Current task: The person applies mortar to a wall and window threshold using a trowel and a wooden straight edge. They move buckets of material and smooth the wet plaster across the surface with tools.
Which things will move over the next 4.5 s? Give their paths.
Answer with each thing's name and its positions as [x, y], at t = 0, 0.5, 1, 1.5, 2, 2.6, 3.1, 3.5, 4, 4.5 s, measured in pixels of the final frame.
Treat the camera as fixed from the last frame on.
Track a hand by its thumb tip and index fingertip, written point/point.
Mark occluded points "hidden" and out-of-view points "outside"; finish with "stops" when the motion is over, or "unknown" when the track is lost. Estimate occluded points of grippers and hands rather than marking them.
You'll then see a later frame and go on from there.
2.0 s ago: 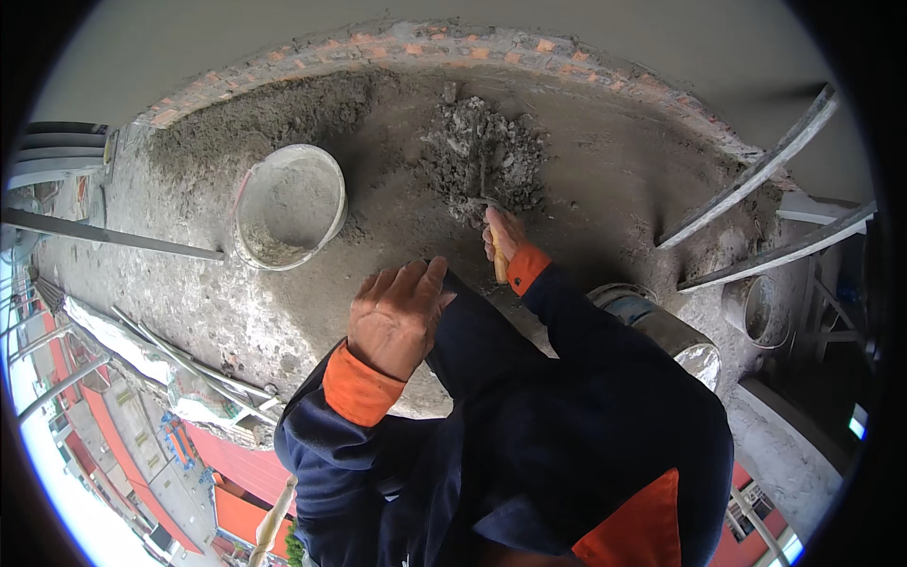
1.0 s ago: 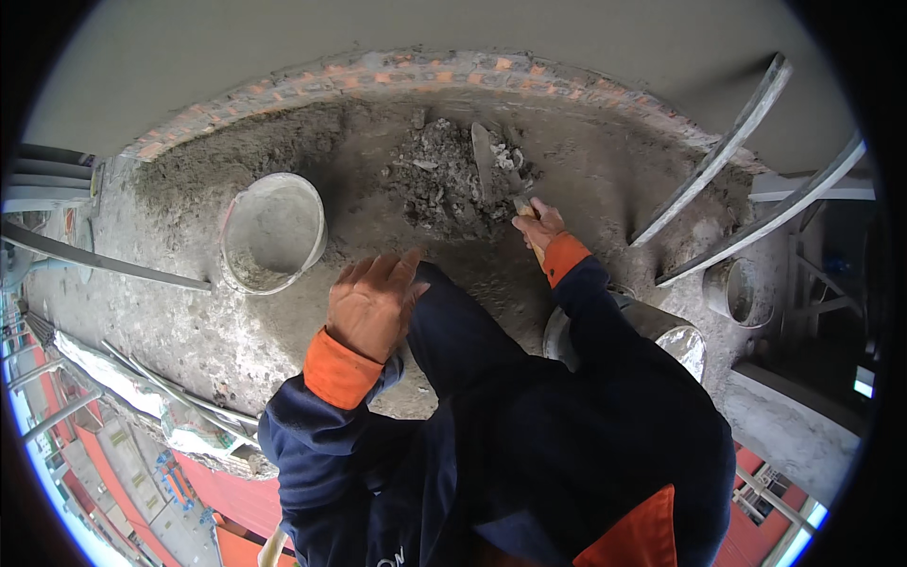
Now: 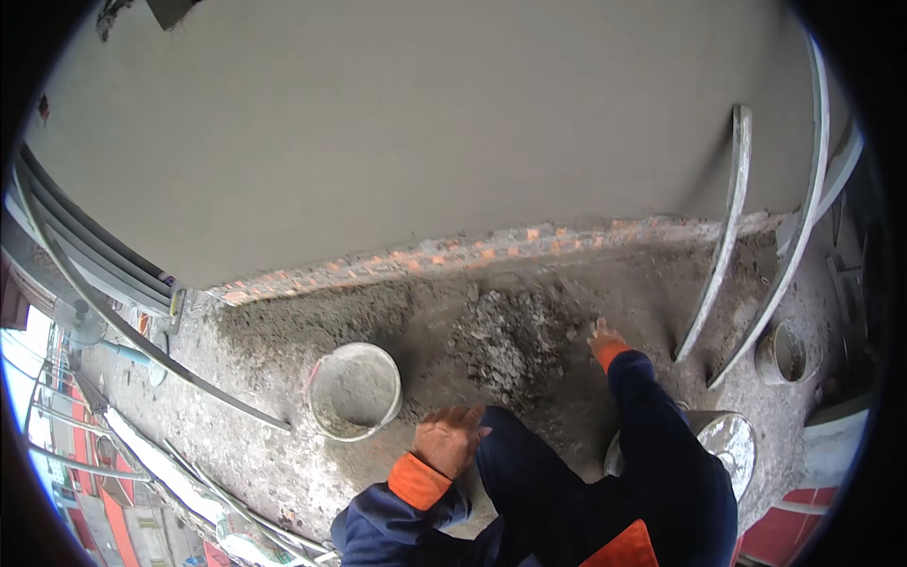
wooden-handled steel trowel: [587, 315] [585, 322] [584, 330] [582, 337] [559, 308] [556, 336] [550, 374] [547, 387] [554, 399] [582, 394]
large paint pail with blue label: [704, 448] [704, 448] [704, 448] [704, 448] [704, 448] [691, 480] [690, 524] [692, 513] stops
left hand: [487, 431]/[480, 407] [491, 406]/[484, 382] [483, 391]/[475, 369] [482, 397]/[476, 377] [537, 348]/[537, 353] [547, 363]/[544, 385] [535, 416]/[526, 436] [526, 419]/[506, 426] [540, 444]/[521, 439] [584, 454]/[561, 458]
right hand: [587, 341]/[600, 321] [547, 355]/[556, 343] [556, 348]/[557, 347] [576, 365]/[581, 369] [543, 335]/[544, 332] [722, 496]/[744, 464] [738, 520]/[742, 531] [781, 454]/[781, 457] [802, 355]/[802, 362] [818, 361]/[809, 376]

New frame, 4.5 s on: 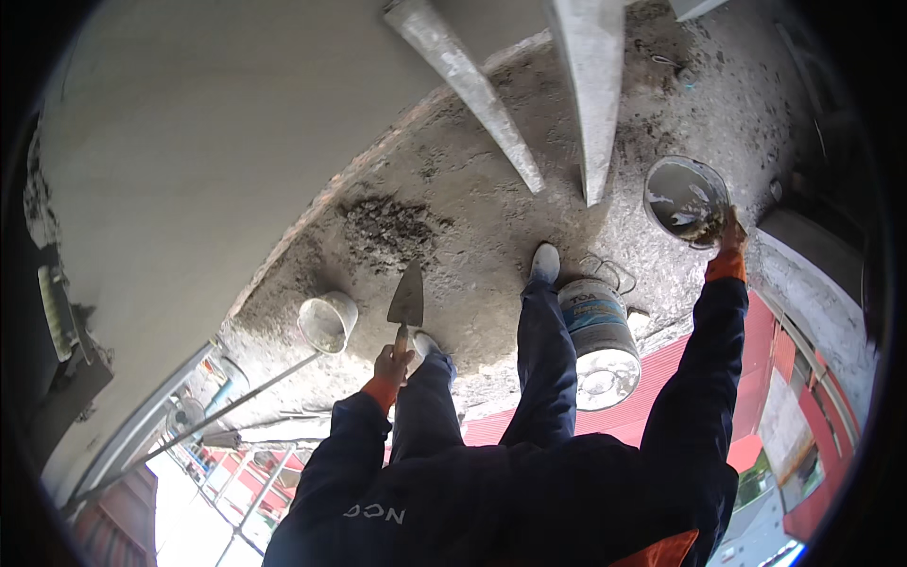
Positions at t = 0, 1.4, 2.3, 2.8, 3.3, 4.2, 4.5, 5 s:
wooden-handled steel trowel: [407, 306] [320, 346] [386, 311] [374, 284] [301, 289] [426, 221] [416, 231] [411, 246]
gray water bucket with wire handle: [686, 200] [375, 317] stops
worn yellowish sponge: hidden hidden hidden hidden hidden [331, 259] [334, 254] [325, 288]
left hand: [413, 352]/[405, 354] [328, 386]/[341, 373] [388, 355]/[369, 354] [407, 317]/[392, 297] [395, 309]/[391, 300] [329, 259]/[312, 251] [332, 252]/[316, 245] [326, 289]/[314, 283]
right hand: [728, 204]/[718, 213] [372, 352]/[383, 349] [396, 325]/[408, 313] [383, 318]/[395, 312] [324, 302]/[331, 283] [439, 249]/[459, 232] [429, 257]/[447, 237] [447, 288]/[458, 277]

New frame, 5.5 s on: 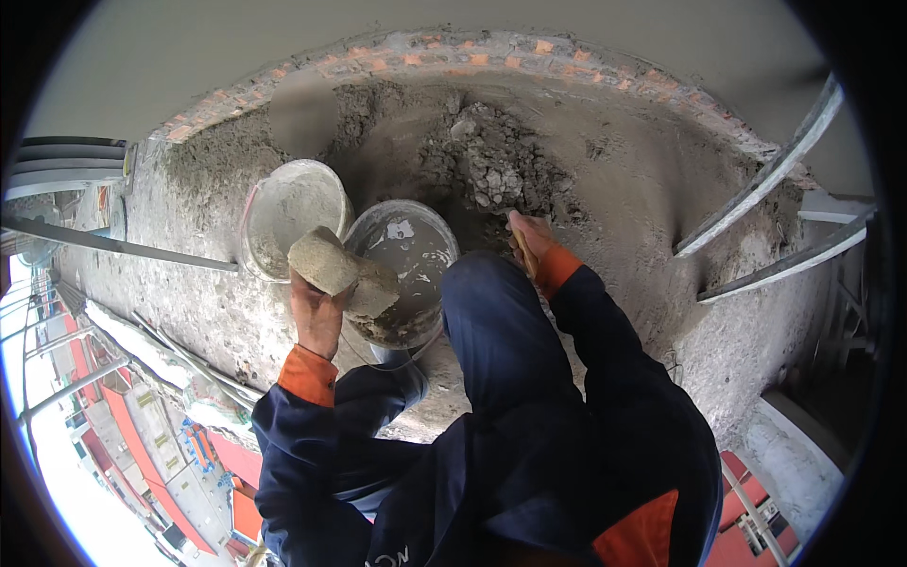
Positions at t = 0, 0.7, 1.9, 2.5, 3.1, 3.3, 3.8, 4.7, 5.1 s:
wooden-handled steel trowel: [507, 220] hidden [410, 196] [499, 192] [504, 165] [510, 185] [528, 169] [535, 150] [533, 192]
worn yellowish sponge: [342, 271] [365, 248] [358, 270] [353, 258] [355, 258] [350, 256] [355, 257] [346, 283] [363, 268]
left hand: [354, 279]/[324, 244] [362, 266]/[318, 228] [364, 274]/[327, 239] [357, 264]/[327, 232] [348, 257]/[332, 230] [336, 252]/[326, 226] [357, 260]/[329, 228] [352, 289]/[323, 255] [365, 275]/[336, 241]
right hand: [515, 213]/[511, 230] [525, 220]/[524, 227] [413, 190]/[428, 198] [518, 203]/[507, 221] [506, 172]/[496, 190] [529, 194]/[520, 215] [554, 182]/[554, 174] [551, 155]/[567, 145] [556, 228]/[566, 220]

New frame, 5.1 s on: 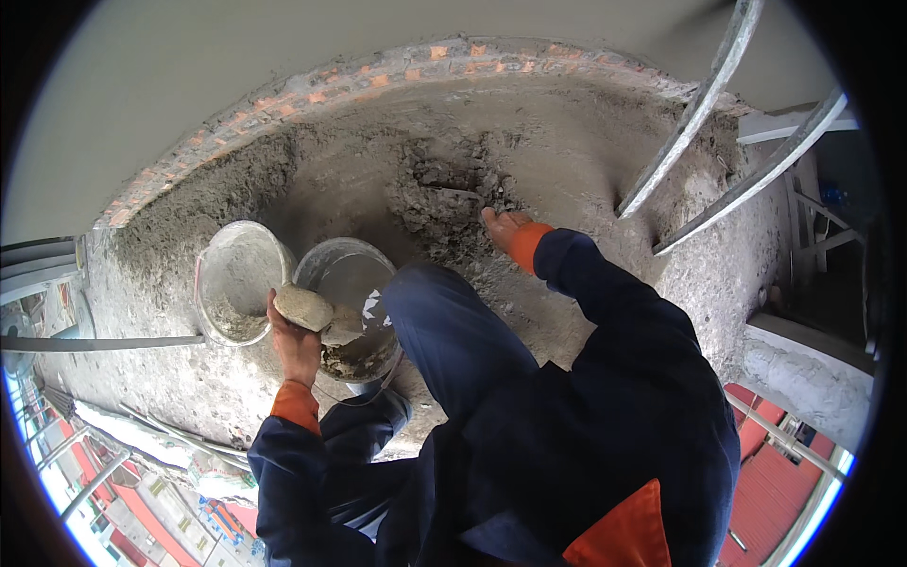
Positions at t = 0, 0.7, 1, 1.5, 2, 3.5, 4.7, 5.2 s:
wooden-handled steel trowel: [461, 196] [472, 196] [452, 204] [528, 245] [472, 187] [455, 201] [482, 215] [493, 303]
worn yellowish sponge: [315, 313] [339, 301] hidden hidden hidden hidden hidden hidden
left hand: [318, 319]/[283, 294] [351, 315]/[309, 309] [336, 326]/[316, 308] [317, 320]/[295, 300] [313, 326]/[289, 303] [317, 322]/[296, 299] [318, 334]/[298, 311] [320, 341]/[300, 320]
right hand: [492, 225]/[500, 214] [485, 218]/[500, 206] [471, 250]/[476, 248] [528, 275]/[532, 283] [478, 211]/[490, 207] [486, 218]/[488, 237] [505, 229]/[517, 219] [517, 291]/[522, 288]

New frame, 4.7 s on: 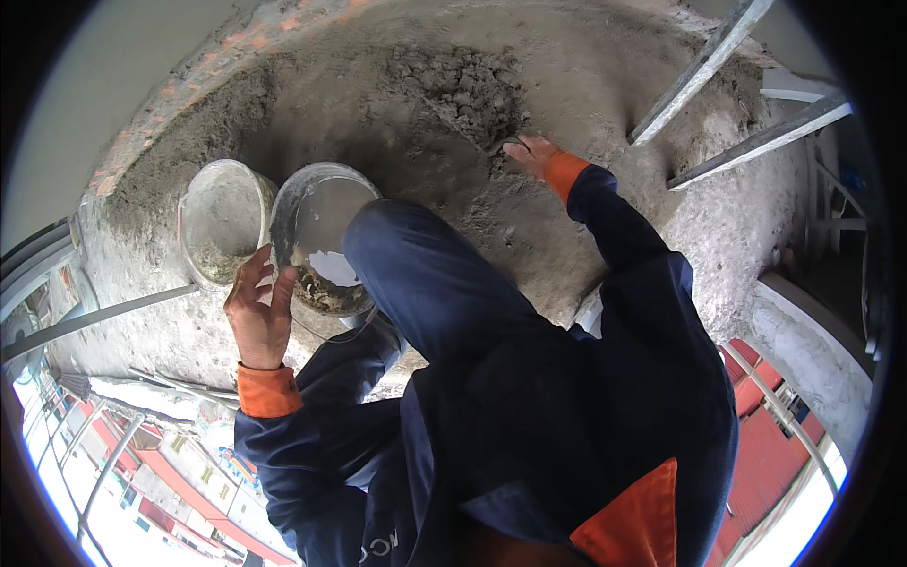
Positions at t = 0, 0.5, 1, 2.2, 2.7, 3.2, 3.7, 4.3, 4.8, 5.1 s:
wooden-handled steel trowel: [479, 133] [492, 228] [534, 142] [449, 216] [425, 188] [373, 114] [445, 123] [337, 97] [470, 113] [420, 148]
left hand: [290, 269]/[268, 247] [293, 277]/[273, 256] [297, 282]/[276, 260] [301, 286]/[280, 266] [309, 295]/[300, 307] [284, 276]/[299, 273] [276, 273]/[300, 274] [285, 284]/[300, 278] stops
right hand: [505, 148]/[519, 138] [519, 215]/[524, 213] [543, 146]/[555, 131] [475, 219]/[480, 194] [449, 200]/[446, 183] [365, 140]/[373, 134] [452, 136]/[452, 142] [340, 111]/[348, 114] [477, 128]/[467, 137] [450, 171]/[449, 173]

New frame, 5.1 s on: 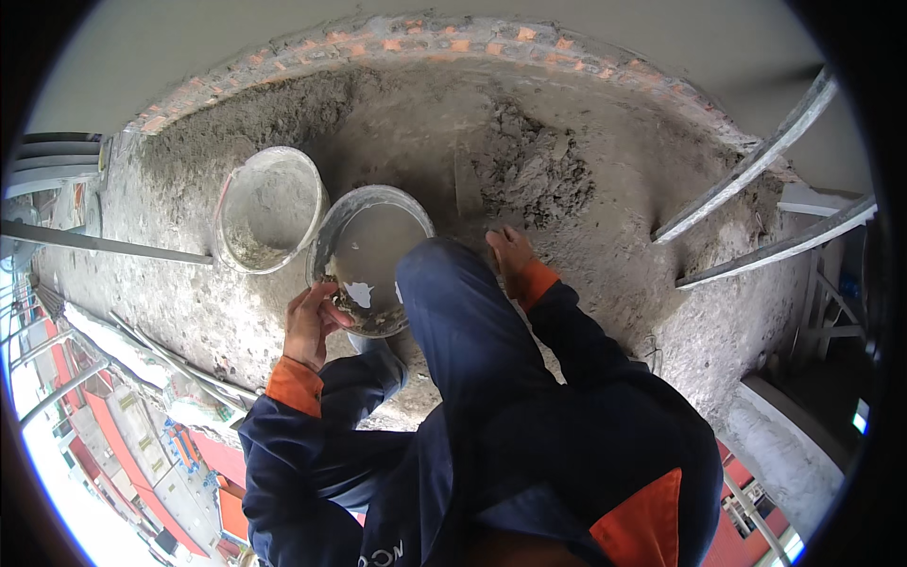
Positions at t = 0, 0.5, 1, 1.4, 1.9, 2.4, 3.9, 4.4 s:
wooden-handled steel trowel: [473, 201] [510, 200] [591, 174] [556, 182] [572, 176] [568, 190] [566, 198] [611, 196]
gray water bucket with wire handle: [370, 259] [371, 257] [376, 261] [362, 279] [268, 366] [139, 323] [194, 173] [194, 173]
left hand: [319, 285]/[336, 287] [323, 273]/[338, 279] [330, 277]/[355, 279] [311, 282]/[328, 287] [167, 393]/[184, 362] [21, 286]/[38, 282] [208, 232]/[185, 251] [268, 250]/[276, 247]
right hand: [496, 230]/[491, 231] [524, 222]/[520, 229] [597, 228]/[601, 220] [560, 230]/[564, 210] [592, 222]/[595, 202] [584, 228]/[588, 201] [563, 238]/[572, 220] [620, 243]/[627, 215]

